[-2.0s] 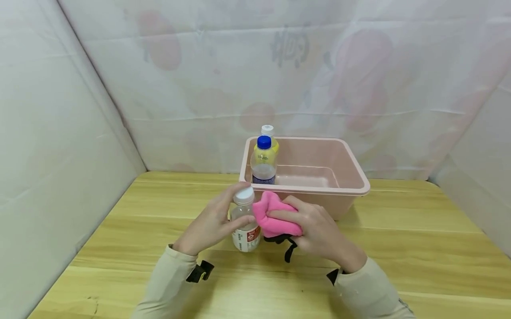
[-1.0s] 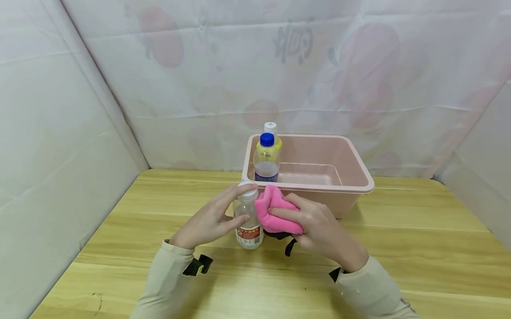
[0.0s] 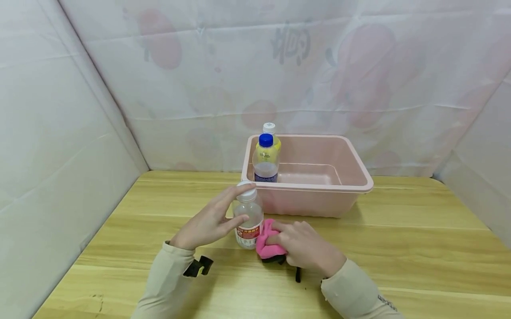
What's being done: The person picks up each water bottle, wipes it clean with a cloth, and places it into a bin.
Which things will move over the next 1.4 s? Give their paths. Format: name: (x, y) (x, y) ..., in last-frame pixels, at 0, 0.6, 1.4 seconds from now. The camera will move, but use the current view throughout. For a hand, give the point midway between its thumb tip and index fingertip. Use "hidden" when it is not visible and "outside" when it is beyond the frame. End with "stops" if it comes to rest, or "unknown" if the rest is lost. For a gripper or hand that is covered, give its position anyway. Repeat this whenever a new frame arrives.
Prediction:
pink cleaning cloth: (270, 241) (276, 219) (275, 214)
right hand: (288, 248) (289, 225) (288, 223)

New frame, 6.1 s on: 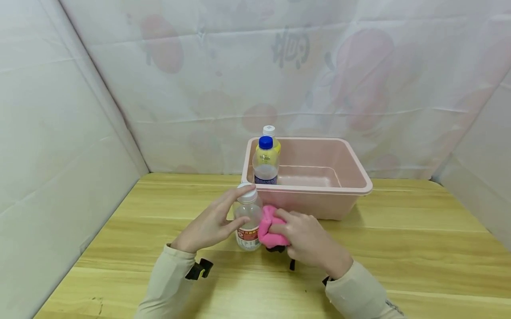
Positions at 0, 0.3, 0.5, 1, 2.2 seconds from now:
pink cleaning cloth: (274, 228) (271, 242) (271, 242) (275, 231) (269, 242)
right hand: (289, 241) (290, 250) (290, 252) (289, 236) (285, 249)

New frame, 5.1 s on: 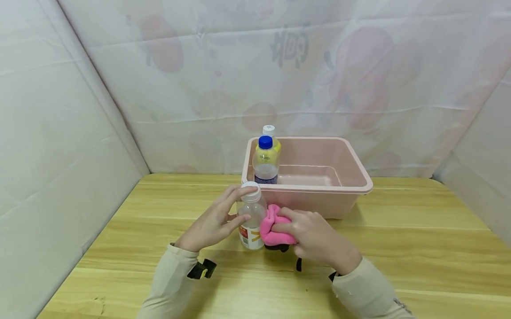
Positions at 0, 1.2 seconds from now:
pink cleaning cloth: (277, 227) (277, 209)
right hand: (293, 237) (292, 215)

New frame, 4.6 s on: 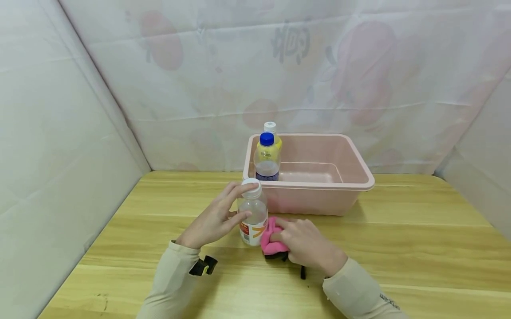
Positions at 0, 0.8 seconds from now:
pink cleaning cloth: (274, 238) (277, 210)
right hand: (292, 246) (289, 216)

